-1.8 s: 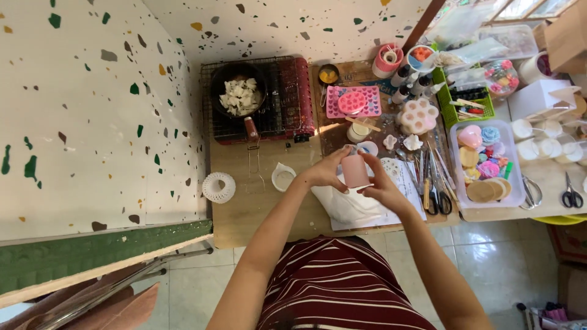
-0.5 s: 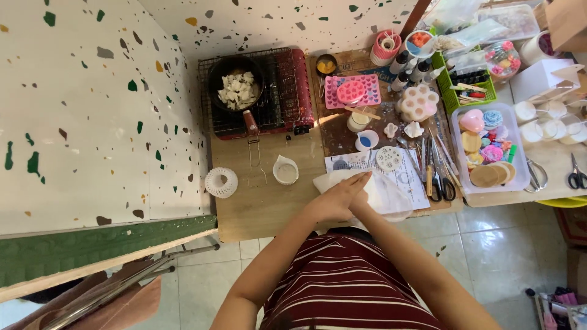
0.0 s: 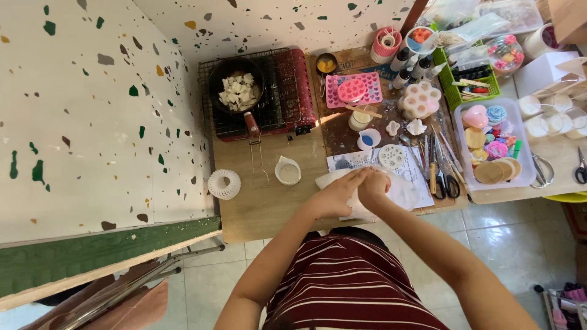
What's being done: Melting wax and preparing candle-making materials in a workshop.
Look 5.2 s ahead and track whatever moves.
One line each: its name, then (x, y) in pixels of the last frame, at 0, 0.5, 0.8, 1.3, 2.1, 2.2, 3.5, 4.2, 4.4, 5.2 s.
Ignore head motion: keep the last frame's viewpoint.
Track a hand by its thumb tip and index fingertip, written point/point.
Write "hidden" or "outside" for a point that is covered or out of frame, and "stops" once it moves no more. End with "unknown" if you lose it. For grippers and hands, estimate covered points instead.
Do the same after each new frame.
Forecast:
small pink cup: hidden hidden hidden (378, 192) (236, 79) (232, 80) (331, 92) (330, 128) stops
clear plastic bag of white wax flakes: (381, 194) (357, 192) (360, 193) (352, 192) (348, 176) (348, 176) (348, 185) (340, 181) (342, 181) (360, 177)
left hand: (347, 209)/(369, 166) (365, 204)/(383, 159) (366, 201)/(378, 157) (337, 194)/(358, 160) (329, 190)/(338, 152) (328, 189)/(338, 151) (327, 197)/(338, 163) (305, 185)/(322, 169) (312, 168)/(318, 163) (347, 183)/(339, 151)
right hand: (349, 195)/(352, 183) (374, 198)/(369, 167) (366, 211)/(362, 185) (373, 209)/(372, 177) (244, 86)/(232, 67) (240, 85)/(230, 67) (339, 110)/(319, 88) (342, 130)/(349, 115) (367, 188)/(364, 172) (404, 163)/(401, 157)

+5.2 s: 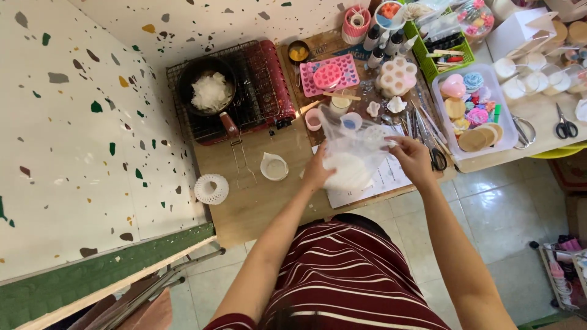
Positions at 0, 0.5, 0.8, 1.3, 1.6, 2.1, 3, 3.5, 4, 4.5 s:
clear plastic bag of white wax flakes: (349, 165) (342, 166) (342, 168) (345, 177) stops
left hand: (337, 173)/(325, 141) (332, 148)/(323, 125) (314, 136)/(312, 132) (314, 176)/(316, 169) (312, 164)/(318, 166) (316, 175)/(318, 162) (319, 162)/(318, 167) (317, 161)/(325, 150) (317, 169)/(316, 170) (323, 172)/(320, 176)
right hand: (391, 146)/(387, 140) (395, 145)/(395, 143) (393, 154)/(391, 149) (393, 178)/(390, 176) (394, 173)/(391, 178) (369, 177)/(363, 167) (383, 166)/(384, 171) (375, 165)/(369, 153) (372, 171)/(370, 173) (367, 162)/(359, 161)

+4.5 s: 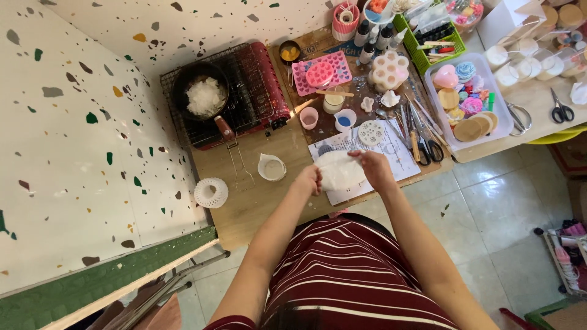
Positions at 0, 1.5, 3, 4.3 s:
left hand: (321, 168)/(318, 171) (334, 160)/(333, 155) (341, 160)/(339, 157) (339, 161)/(338, 159)
right hand: (362, 155)/(355, 154) (343, 166)/(340, 157) (342, 158)/(342, 155) (339, 169)/(342, 175)

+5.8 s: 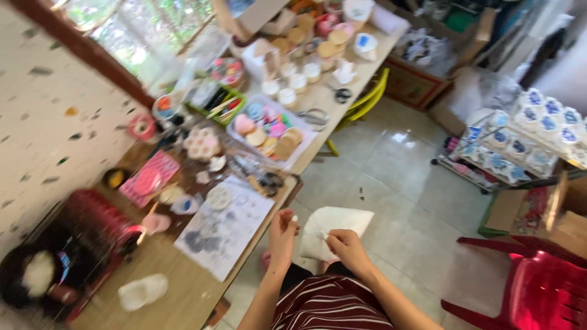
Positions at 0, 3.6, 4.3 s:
left hand: (295, 220)/(292, 213) (401, 91)/(405, 97) (302, 160)/(296, 160)
right hand: (331, 238)/(334, 249) (408, 51)/(413, 59) (331, 126)/(312, 142)

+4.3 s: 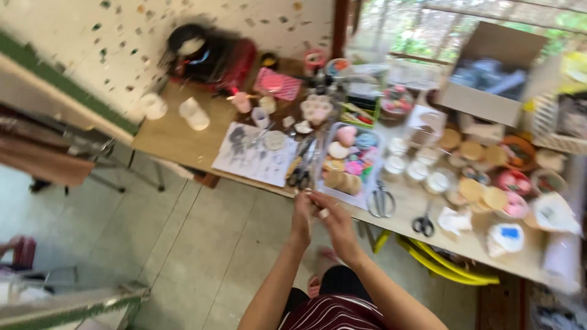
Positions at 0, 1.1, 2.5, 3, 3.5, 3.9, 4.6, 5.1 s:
metal stirring spoon: hidden hidden hidden outside outside outside outside (204, 9)
left hand: (310, 195)/(312, 192) (160, 66)/(163, 66) (195, 59)/(197, 61) (211, 49)/(212, 59) (210, 43)/(210, 51) (208, 43)/(208, 48) (208, 50)/(207, 53) (208, 52)/(207, 56)
right hand: (328, 209)/(313, 195) (319, 93)/(321, 94) (284, 41)/(288, 41) outside outside outside outside (215, 10)/(215, 11)

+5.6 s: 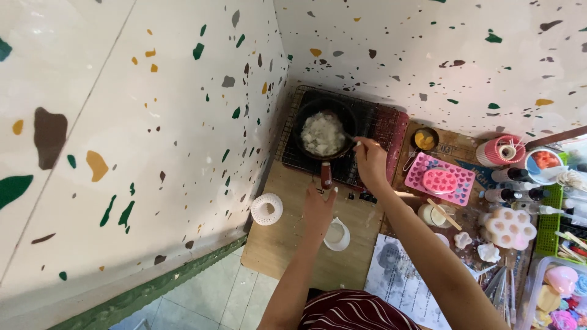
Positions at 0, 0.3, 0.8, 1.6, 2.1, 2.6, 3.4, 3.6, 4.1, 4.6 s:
metal stirring spoon: (347, 136) (330, 145) (351, 138) (338, 152) (327, 152) (334, 149) (349, 159) (348, 171) (440, 299) (447, 323)
left hand: (334, 189)/(318, 186) (336, 182)/(323, 181) (329, 184)/(318, 178) (331, 185)/(320, 184) (331, 185)/(324, 185) (331, 185)/(322, 185) (320, 202)/(316, 196) (312, 217)/(308, 208) (316, 238)/(315, 230) (369, 249)/(368, 241)
right hand: (360, 142)/(356, 136) (347, 150)/(342, 144) (358, 146)/(355, 139) (344, 160)/(343, 155) (333, 163)/(333, 152) (344, 162)/(343, 153) (356, 179)/(353, 168) (361, 188)/(357, 177) (446, 308)/(440, 303) outside

